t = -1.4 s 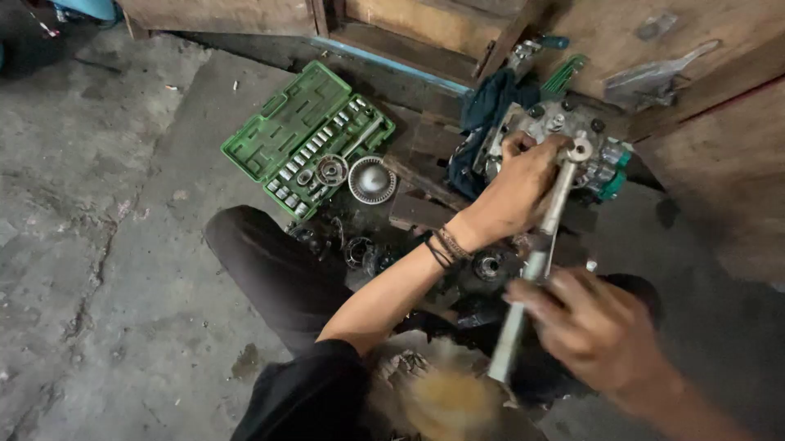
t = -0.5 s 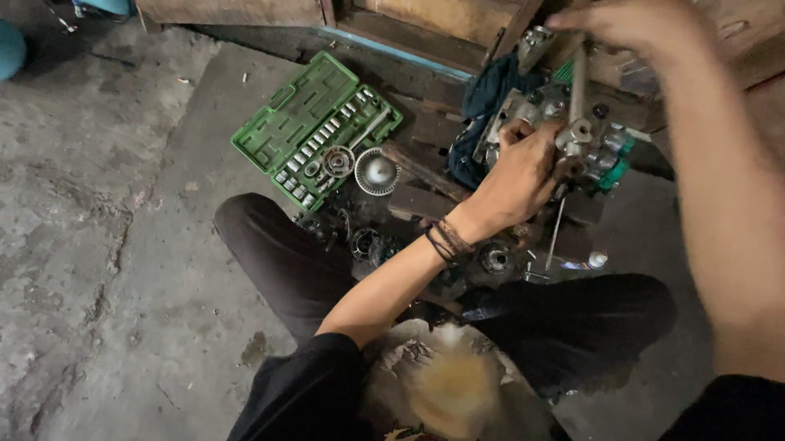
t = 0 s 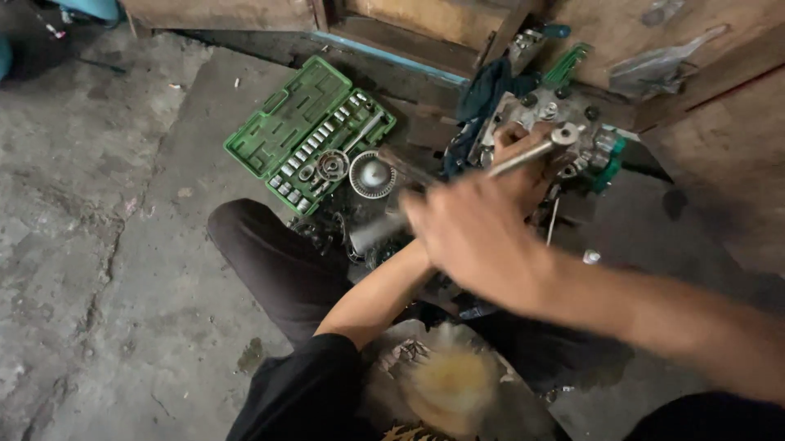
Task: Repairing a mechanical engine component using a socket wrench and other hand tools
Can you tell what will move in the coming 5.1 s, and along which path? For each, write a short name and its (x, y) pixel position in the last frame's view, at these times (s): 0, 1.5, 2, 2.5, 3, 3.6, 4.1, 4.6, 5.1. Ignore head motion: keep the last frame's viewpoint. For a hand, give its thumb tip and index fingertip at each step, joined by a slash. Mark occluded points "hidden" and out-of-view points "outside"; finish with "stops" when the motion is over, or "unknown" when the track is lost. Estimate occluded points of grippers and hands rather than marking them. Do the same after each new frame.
long silver socket wrench handle: (460, 187) (455, 104) (507, 232) (638, 219) (604, 75) (440, 96) (533, 248) (656, 135) (524, 47)
left hand: (551, 151)/(548, 136) (558, 167)/(561, 152) (555, 167)/(555, 137) (565, 166)/(560, 149) (563, 160)/(564, 129) (561, 156)/(553, 140) (567, 163)/(557, 140) (574, 158)/(562, 142) (571, 150)/(564, 134)
right hand: (430, 202)/(425, 197) (398, 101)/(407, 99) (419, 305)/(450, 286) (752, 263)/(699, 253) (624, 20)/(615, 20) (415, 90)/(410, 92) (513, 286)/(513, 271) (689, 115)/(689, 139) (510, 70)/(526, 60)

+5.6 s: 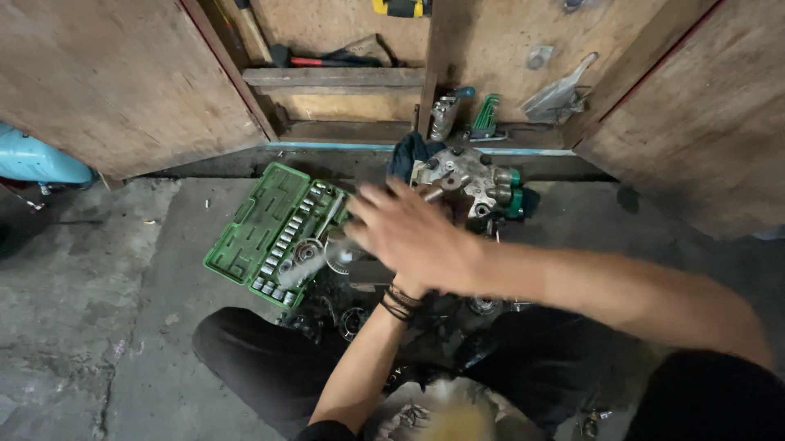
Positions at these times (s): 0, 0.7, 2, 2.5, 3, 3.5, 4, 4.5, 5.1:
long silver socket wrench handle: (372, 225) (556, 201) (444, 278) (551, 163) (441, 114) (364, 211) (513, 280) (516, 134) (386, 142)
left hand: (472, 193)/(454, 185) (478, 203)/(467, 191) (484, 199)/(465, 183) (474, 192)/(472, 188) (469, 203)/(471, 174) (468, 204)/(458, 186) (470, 209)/(467, 181) (479, 192)/(467, 183) (471, 207)/(462, 182)
right hand: (402, 269)/(359, 223) (565, 175)/(567, 180) (432, 293)/(432, 291) (578, 138)/(578, 161) (415, 100)/(443, 114) (335, 227)/(340, 222) (505, 305)/(511, 302) (520, 112)/(521, 112) (372, 131)/(355, 114)

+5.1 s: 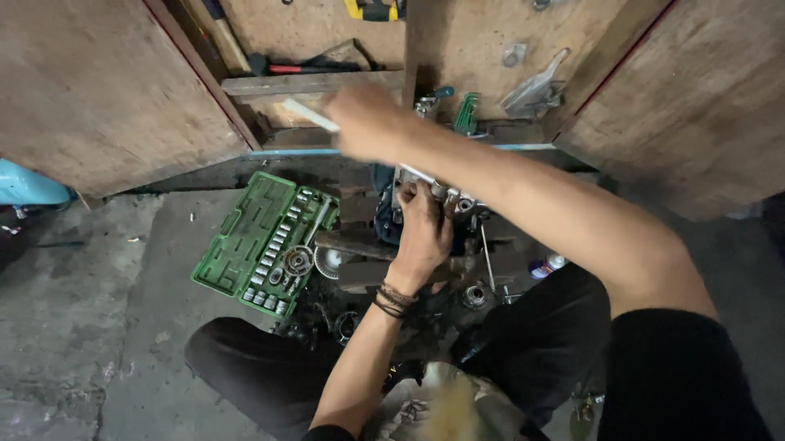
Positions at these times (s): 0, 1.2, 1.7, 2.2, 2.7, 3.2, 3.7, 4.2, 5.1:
long silver socket wrench handle: (365, 148) (490, 134) (373, 155) (424, 285) (541, 175) (416, 118) (369, 236) (537, 233) (365, 154)
left hand: (451, 208)/(441, 184) (464, 198)/(449, 189) (457, 207)/(449, 194) (461, 202)/(445, 188) (462, 195)/(449, 197) (453, 203)/(446, 177) (459, 186)/(454, 205) (463, 196)/(452, 196) (457, 203)/(450, 186)
right hand: (351, 139)/(333, 122) (492, 100)/(504, 105) (345, 146)/(340, 131) (409, 335)/(400, 321) (591, 154)/(581, 164) (389, 101)/(407, 94) (330, 266)/(328, 262) (591, 257)/(577, 255) (346, 137)/(316, 120)

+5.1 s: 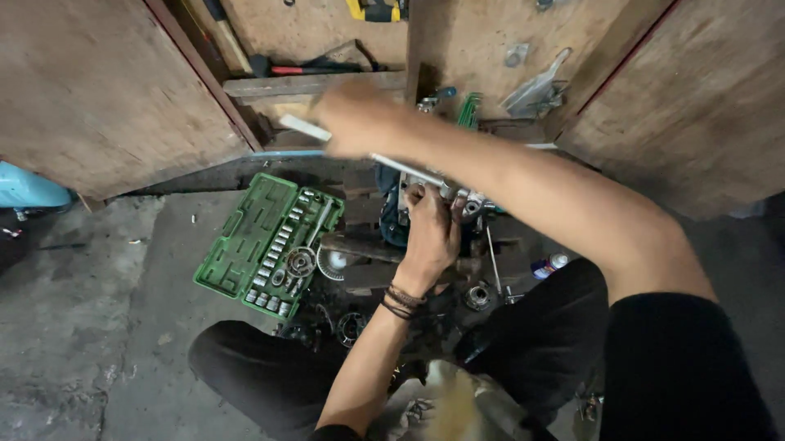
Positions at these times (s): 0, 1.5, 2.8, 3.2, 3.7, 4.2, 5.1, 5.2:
long silver socket wrench handle: (363, 154) (390, 117) (477, 126) (366, 156) (471, 281) (541, 162) (386, 251) (412, 272)
left hand: (459, 203)/(451, 187) (455, 205)/(450, 183) (458, 194)/(445, 170) (463, 194)/(449, 194) (467, 199)/(454, 187) (464, 193)/(451, 193) (467, 189)/(448, 186) (461, 190)/(446, 178)
right hand: (344, 137)/(313, 120) (380, 100)/(378, 89) (485, 87)/(482, 97) (341, 139)/(334, 135) (456, 328)/(462, 315) (569, 120)/(574, 145) (352, 291)/(350, 287) (386, 326)/(390, 312)

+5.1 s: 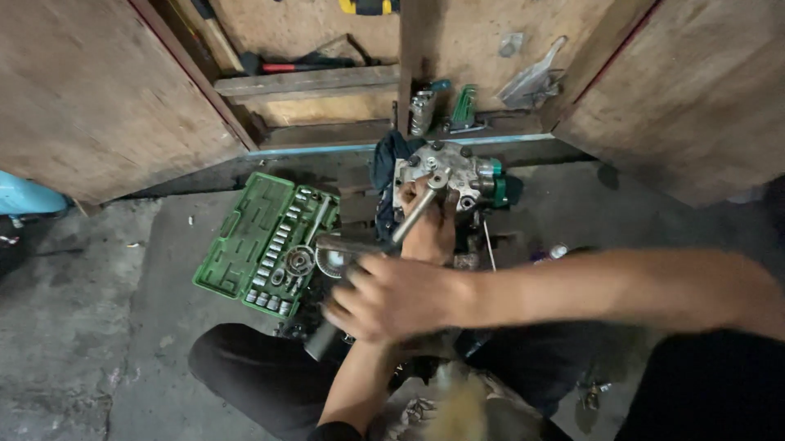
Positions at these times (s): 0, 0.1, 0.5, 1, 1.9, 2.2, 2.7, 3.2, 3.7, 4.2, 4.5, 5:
long silver socket wrench handle: (381, 257) (408, 277) (540, 214) (443, 113) (408, 86) (487, 74) (516, 153) (511, 243) (542, 253) (543, 274) (545, 280) (538, 283)
small steel socket: hidden hidden hidden (441, 190) (439, 185) (398, 180) (426, 182) (443, 202) (494, 208) (504, 229) (506, 235) (499, 238)
left hand: (462, 191)/(443, 189) (456, 193)/(442, 182) (461, 196)/(446, 196) (456, 196)/(444, 173) (449, 199)/(438, 166) (412, 189)/(408, 161) (437, 202)/(445, 168) (438, 241)/(444, 191) (358, 206)/(355, 173) (390, 214)/(372, 208) (404, 220)/(392, 214) (402, 227)/(398, 207)
right hand: (349, 298)/(347, 294) (383, 333)/(388, 318) (592, 234)/(592, 228) (434, 79)/(428, 79) (343, 14)/(355, 41) outside (466, 89)/(459, 109) (439, 219)/(451, 206) (503, 199)/(499, 201) (519, 223)/(513, 225) (522, 229)/(518, 232) (510, 235)/(505, 239)

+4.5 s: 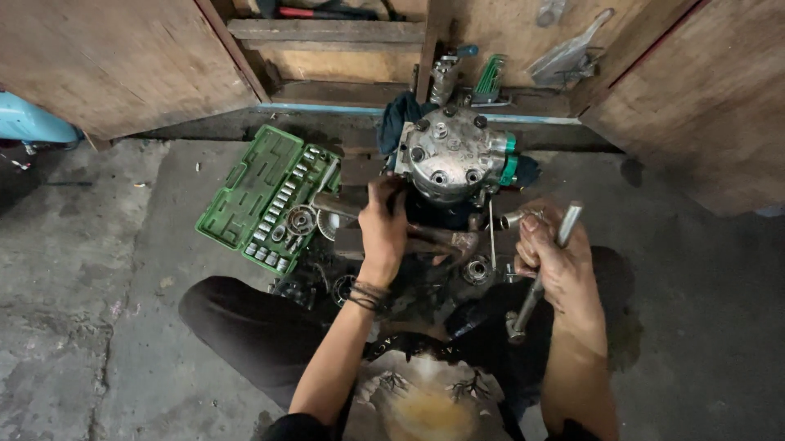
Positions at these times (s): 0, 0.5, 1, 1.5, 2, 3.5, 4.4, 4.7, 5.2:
long silver socket wrench handle: (545, 272) (537, 275) (505, 205) (469, 160) (472, 172) (522, 115) (519, 134) (524, 152) (504, 188)
left hand: (407, 192)/(396, 184) (404, 199)/(402, 178) (388, 205)/(384, 185) (422, 162)/(413, 130) (426, 160)/(423, 131) (449, 159)/(452, 125) (418, 115)/(438, 112) (421, 114)/(439, 126) (423, 132)/(437, 142)
right hand: (528, 216)/(524, 219) (515, 221)/(509, 225) (444, 164)/(452, 168) (420, 148)/(432, 127) (429, 155)/(437, 136) (584, 59)/(569, 68) (587, 119)/(562, 128) (579, 147)/(569, 151) (553, 197)/(553, 199)

